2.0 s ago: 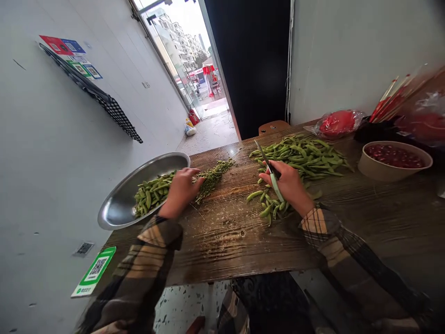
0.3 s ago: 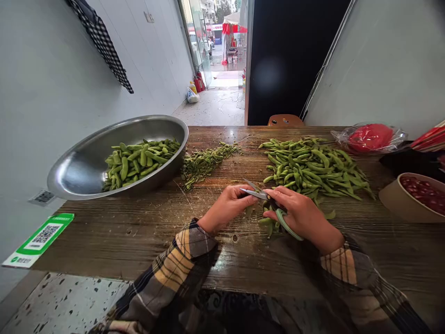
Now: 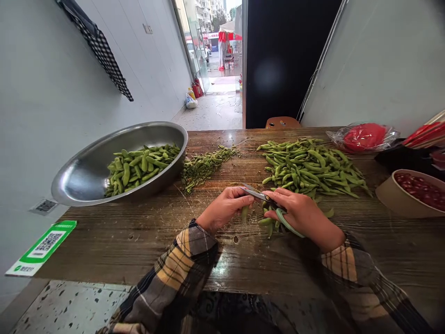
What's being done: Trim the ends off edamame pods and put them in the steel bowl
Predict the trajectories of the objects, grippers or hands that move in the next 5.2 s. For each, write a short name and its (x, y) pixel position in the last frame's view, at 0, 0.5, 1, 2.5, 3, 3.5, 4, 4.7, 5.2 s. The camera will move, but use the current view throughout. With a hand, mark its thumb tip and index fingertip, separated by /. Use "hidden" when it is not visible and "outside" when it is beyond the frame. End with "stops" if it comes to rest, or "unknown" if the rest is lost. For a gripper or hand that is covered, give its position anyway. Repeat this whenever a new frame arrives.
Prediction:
scissors with mint-green handles: (270, 203) (278, 197) (280, 200) (282, 199) (276, 203) (277, 203) (276, 204) (280, 198) (274, 200)
green edamame pod: (245, 209) (243, 183) (250, 187) (238, 191) (239, 194) (241, 196) (243, 197) (233, 189) (232, 201)
green edamame pod: hidden hidden hidden (252, 187) (252, 185) (252, 188) (253, 192) (240, 186) (242, 184)
left hand: (256, 199)/(257, 201) (239, 183)/(237, 181) (246, 188)/(244, 185) (253, 194)/(250, 190) (257, 196)/(254, 193) (257, 196)/(258, 197) (259, 200)/(260, 200) (249, 190)/(242, 185) (244, 186)/(239, 184)
right hand: (266, 214)/(261, 197) (268, 207)/(268, 185) (267, 208)/(267, 190) (271, 210)/(269, 190) (267, 212)/(264, 194) (269, 213)/(264, 197) (267, 213)/(264, 198) (269, 207)/(268, 188) (265, 210)/(263, 190)

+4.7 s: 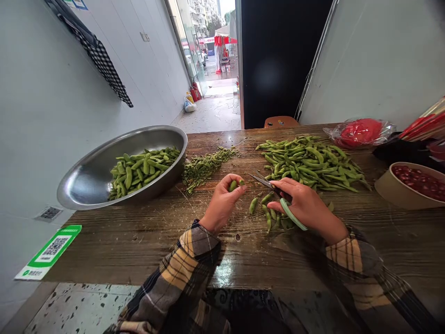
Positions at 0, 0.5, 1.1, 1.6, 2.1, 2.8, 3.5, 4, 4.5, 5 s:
scissors with mint-green handles: (280, 194) (274, 197) (273, 196) (274, 197) (272, 201) (278, 194) (273, 199) (277, 199) (279, 195) (271, 200)
green edamame pod: (233, 186) (233, 198) (238, 202) hidden hidden hidden hidden hidden hidden hidden
green edamame pod: (241, 184) (242, 182) (245, 184) (252, 194) (245, 189) hidden hidden hidden hidden hidden
green edamame pod: (253, 205) (253, 205) (253, 205) (253, 205) (253, 205) (258, 201) (247, 187) (250, 198) (248, 192) (244, 191)
left hand: (249, 187)/(242, 182) (244, 184)/(239, 182) (250, 188)/(244, 187) (258, 193)/(253, 192) (250, 196)/(251, 189) (258, 206)/(253, 206) (257, 192)/(256, 190) (254, 191)/(256, 190) (249, 185)/(244, 187) (251, 187)/(245, 187)
right hand: (270, 204)/(267, 185) (266, 207)/(263, 187) (265, 209)/(263, 186) (265, 207)/(263, 187) (267, 209)/(263, 193) (270, 198)/(269, 182) (265, 211)/(261, 189) (267, 204)/(264, 189) (268, 203)/(267, 185) (262, 211)/(261, 190)

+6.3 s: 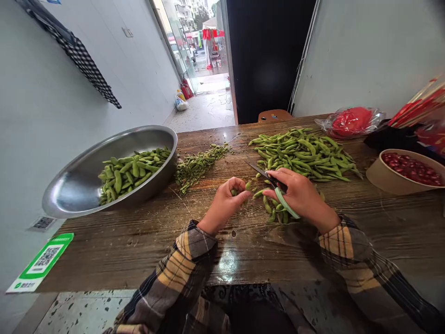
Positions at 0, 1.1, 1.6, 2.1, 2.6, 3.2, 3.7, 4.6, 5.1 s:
scissors with mint-green handles: (274, 185) (269, 194) (268, 191) (270, 192) (277, 181) (275, 183) (270, 192) (272, 187) (269, 191)
green edamame pod: (248, 186) (245, 190) (234, 182) (239, 183) (239, 187) hidden hidden hidden hidden
left hand: (252, 192)/(247, 191) (250, 190)/(246, 193) (239, 183)/(235, 181) (241, 184)/(237, 183) (254, 189)/(250, 190) (251, 184)/(250, 186) (250, 186)/(252, 187) (244, 180)/(241, 181) (247, 183)/(244, 183)
right hand: (264, 192)/(264, 175) (260, 203)/(258, 188) (259, 203)/(257, 181) (259, 201)/(258, 184) (266, 186)/(267, 171) (264, 188)/(265, 173) (263, 205)/(260, 185) (264, 195)/(262, 181) (260, 203)/(257, 182)

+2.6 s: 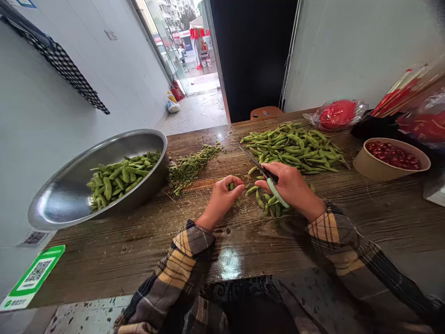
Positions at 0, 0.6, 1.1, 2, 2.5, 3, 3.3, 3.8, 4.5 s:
scissors with mint-green handles: (268, 177) (266, 179) (262, 188) (263, 183) (260, 187) (264, 183) (268, 174) (274, 172) (266, 165)
green edamame pod: hidden (241, 177) (242, 177) (235, 180) (235, 183) (233, 179) (193, 171) hidden hidden
left hand: (246, 186)/(243, 187) (242, 182)/(242, 184) (242, 184)/(244, 184) (235, 178)/(232, 179) (238, 181)/(235, 181) (233, 178)/(233, 178) (212, 166)/(207, 169) (139, 152)/(139, 147) (254, 193)/(249, 195)
right hand: (257, 183)/(257, 168) (255, 185)/(256, 170) (255, 201)/(251, 182) (255, 191)/(253, 177) (252, 200)/(248, 179) (254, 190)/(252, 175) (257, 179)/(259, 165) (261, 176)/(262, 162) (258, 171)/(260, 159)

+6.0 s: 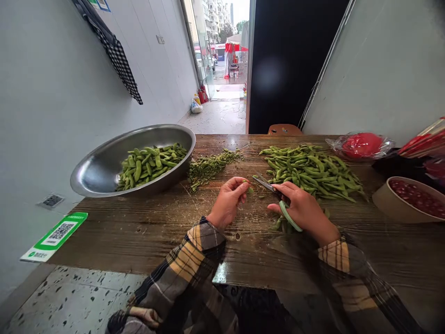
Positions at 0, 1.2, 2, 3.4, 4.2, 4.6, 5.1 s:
scissors with mint-green handles: (279, 197) (300, 182) (290, 191) (280, 209) (279, 209) (278, 209) (279, 201)
green edamame pod: hidden hidden (256, 190) (248, 197) (247, 197) (250, 201) (242, 183)
left hand: (252, 185)/(249, 184) (293, 211)/(286, 210) (258, 192)/(259, 198) (260, 199)/(254, 207) (257, 202)/(254, 206) (263, 207)/(261, 208) (243, 183)/(240, 182)
right hand: (270, 206)/(270, 189) (288, 185)/(291, 173) (278, 197)/(280, 182) (269, 218)/(266, 201) (270, 219)/(267, 206) (269, 219)/(265, 206) (269, 207)/(269, 191)

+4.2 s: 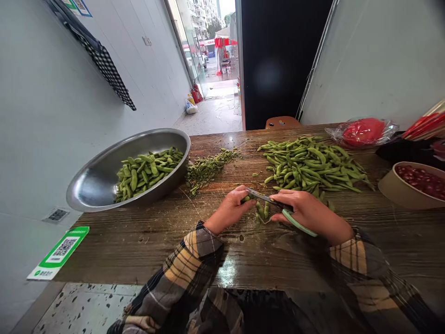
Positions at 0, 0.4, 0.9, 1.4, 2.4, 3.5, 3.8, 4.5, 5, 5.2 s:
scissors with mint-green handles: (281, 207) (280, 207) (281, 199) (279, 200) (276, 200) (274, 203) (275, 202) (281, 198) (281, 195) (281, 194)
green edamame pod: (247, 198) (251, 201) (241, 184) (249, 191) (239, 192) (242, 192) (244, 186) (246, 188) (253, 204) (242, 188)
left hand: (257, 201)/(255, 206) (264, 206)/(262, 207) (241, 184)/(238, 183) (253, 191)/(250, 193) (240, 181)/(237, 185) (245, 184)/(242, 187) (252, 189)/(250, 197) (256, 198)/(254, 196) (257, 211)/(255, 209) (255, 196)/(251, 195)
right hand: (273, 218)/(268, 204) (271, 218)/(266, 205) (271, 206)/(269, 189) (267, 209)/(266, 191) (267, 210)/(266, 191) (265, 210)/(263, 196) (265, 210)/(263, 195) (269, 203)/(267, 190) (270, 200)/(269, 186) (270, 201)/(270, 186)

